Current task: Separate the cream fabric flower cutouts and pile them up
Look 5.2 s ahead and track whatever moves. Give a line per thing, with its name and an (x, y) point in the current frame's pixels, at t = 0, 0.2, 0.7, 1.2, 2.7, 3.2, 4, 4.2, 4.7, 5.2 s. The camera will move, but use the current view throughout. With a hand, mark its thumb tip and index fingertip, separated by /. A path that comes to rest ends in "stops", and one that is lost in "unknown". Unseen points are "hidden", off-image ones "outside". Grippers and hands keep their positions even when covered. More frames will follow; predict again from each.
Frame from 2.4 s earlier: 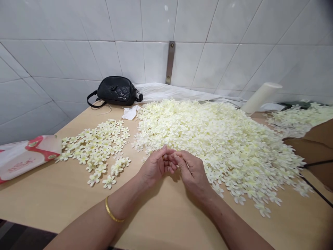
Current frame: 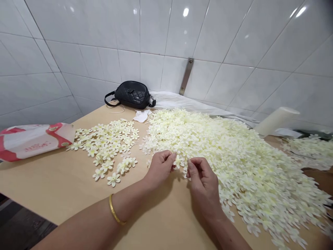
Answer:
cream fabric flower cutout: (179, 162) (179, 165) (184, 169) (184, 167) (179, 166) (180, 167) (182, 167) (183, 170) (182, 165) (184, 168)
left hand: (180, 154)/(175, 167) (182, 157)/(178, 169) (186, 164)/(182, 167) (186, 167)/(182, 167) (179, 166)/(175, 160) (178, 166)/(175, 161) (183, 165)/(179, 163) (182, 166)/(178, 163) (181, 166)/(178, 161) (185, 170)/(180, 168)
right hand: (189, 165)/(187, 168) (184, 167)/(182, 168) (189, 166)/(184, 170) (189, 166)/(184, 169) (186, 169)/(180, 169) (186, 168)/(179, 169) (186, 169)/(179, 170) (187, 168)/(181, 170) stops

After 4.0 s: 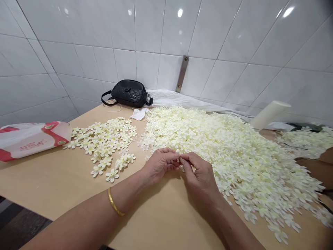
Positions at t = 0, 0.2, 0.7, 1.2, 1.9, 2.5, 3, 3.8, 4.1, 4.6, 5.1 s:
right hand: (184, 161)/(177, 163) (184, 160)/(179, 163) (184, 159)/(181, 161) (185, 159)/(180, 163) (185, 159)/(180, 161) (186, 159)/(184, 168) (186, 159)/(185, 166) (185, 157)/(183, 163) (185, 158)/(182, 164) (186, 158)/(183, 163) (190, 156)/(186, 161)

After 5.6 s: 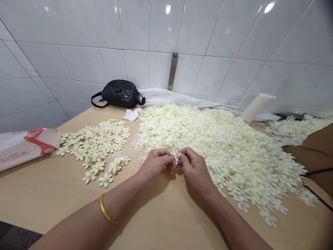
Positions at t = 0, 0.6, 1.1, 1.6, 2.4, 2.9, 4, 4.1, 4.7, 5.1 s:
cream fabric flower cutout: (176, 156) hidden hidden (178, 160) (188, 154) hidden (178, 160) (178, 160) (175, 161) (174, 158)
left hand: (177, 159)/(172, 162) (175, 153)/(169, 159) (175, 155)/(171, 160) (179, 160)/(178, 164) (178, 156)/(177, 160) (175, 156)/(169, 148) (178, 160)/(176, 160) (179, 162)/(176, 161) (173, 165)/(171, 161) (174, 160)/(170, 158)
right hand: (180, 154)/(179, 160) (202, 138)/(201, 144) (186, 154)/(182, 154) (184, 160)/(183, 169) (190, 154)/(189, 159) (213, 139)/(211, 136) (183, 160)/(178, 163) (183, 160)/(179, 165) (181, 160)/(180, 167) (206, 144)/(204, 148)

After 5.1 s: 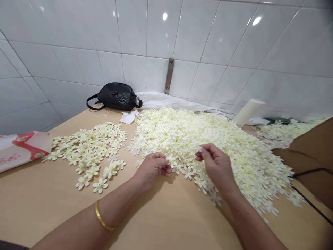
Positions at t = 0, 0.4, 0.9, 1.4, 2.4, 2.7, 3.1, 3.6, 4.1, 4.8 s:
cream fabric flower cutout: (171, 161) (172, 161) (173, 162) (173, 164) (174, 165) (175, 164) hidden hidden hidden (168, 167)
left hand: (171, 164)/(167, 162) (170, 160)/(167, 161) (174, 162)/(172, 166) (176, 164)/(173, 167) (175, 166)/(172, 166) (174, 167)/(171, 166) (171, 159)/(166, 160) (181, 127)/(181, 127) (178, 155)/(178, 164) (170, 163)/(167, 167)
right hand: (201, 148)/(200, 151) (186, 155)/(182, 156) (179, 165)/(171, 168) (179, 166)/(172, 171) (179, 166)/(171, 166) (179, 165)/(173, 166) (188, 159)/(184, 163) (177, 175)/(172, 180) (192, 162)/(185, 161) (174, 170)/(168, 169)

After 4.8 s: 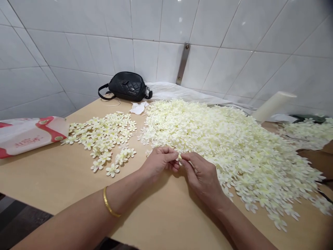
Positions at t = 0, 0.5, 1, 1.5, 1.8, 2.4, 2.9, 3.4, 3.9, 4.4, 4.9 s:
left hand: (181, 154)/(178, 158) (184, 155)/(182, 160) (186, 156)/(183, 161) (186, 155)/(185, 161) (186, 159)/(185, 161) (183, 160)/(182, 161) (180, 158)/(178, 158) (179, 154)/(175, 155) (180, 154)/(176, 157) (184, 159)/(181, 161) (184, 161)/(182, 163)
right hand: (186, 161)/(179, 161) (189, 159)/(183, 161) (188, 158)/(183, 164) (188, 159)/(182, 163) (189, 160)/(183, 164) (188, 160)/(184, 164) (190, 156)/(187, 160) (228, 135)/(223, 133) (189, 162)/(180, 158) (186, 160)/(178, 159) (186, 161)/(177, 163)

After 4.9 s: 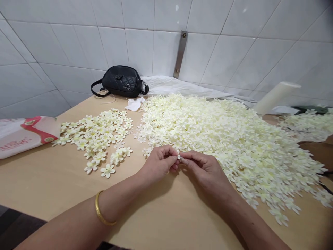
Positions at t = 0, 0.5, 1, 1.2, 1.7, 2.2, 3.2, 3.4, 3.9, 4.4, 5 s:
cream fabric flower cutout: (180, 157) (176, 153) (174, 171) stops
cream fabric flower cutout stack: hidden hidden (187, 156) (183, 160) (184, 158) (185, 162) (176, 155) (181, 155) (183, 159) (181, 158) (189, 152)
left hand: (182, 159)/(179, 162) (173, 153)/(172, 154) (177, 156)/(176, 158) (180, 160)/(180, 160) (186, 162)/(180, 160) (187, 161)/(180, 163) (183, 157)/(176, 162) (185, 157)/(183, 164) (188, 160)/(186, 168) (185, 160)/(184, 168) (183, 147)/(179, 153)
right hand: (184, 159)/(175, 161) (197, 152)/(192, 154) (192, 155)/(188, 155) (188, 156)/(184, 160) (186, 155)/(189, 166) (187, 152)/(192, 167) (185, 158)/(177, 156) (187, 158)/(178, 158) (187, 160)/(179, 167) (186, 161)/(177, 167) (199, 150)/(196, 154)

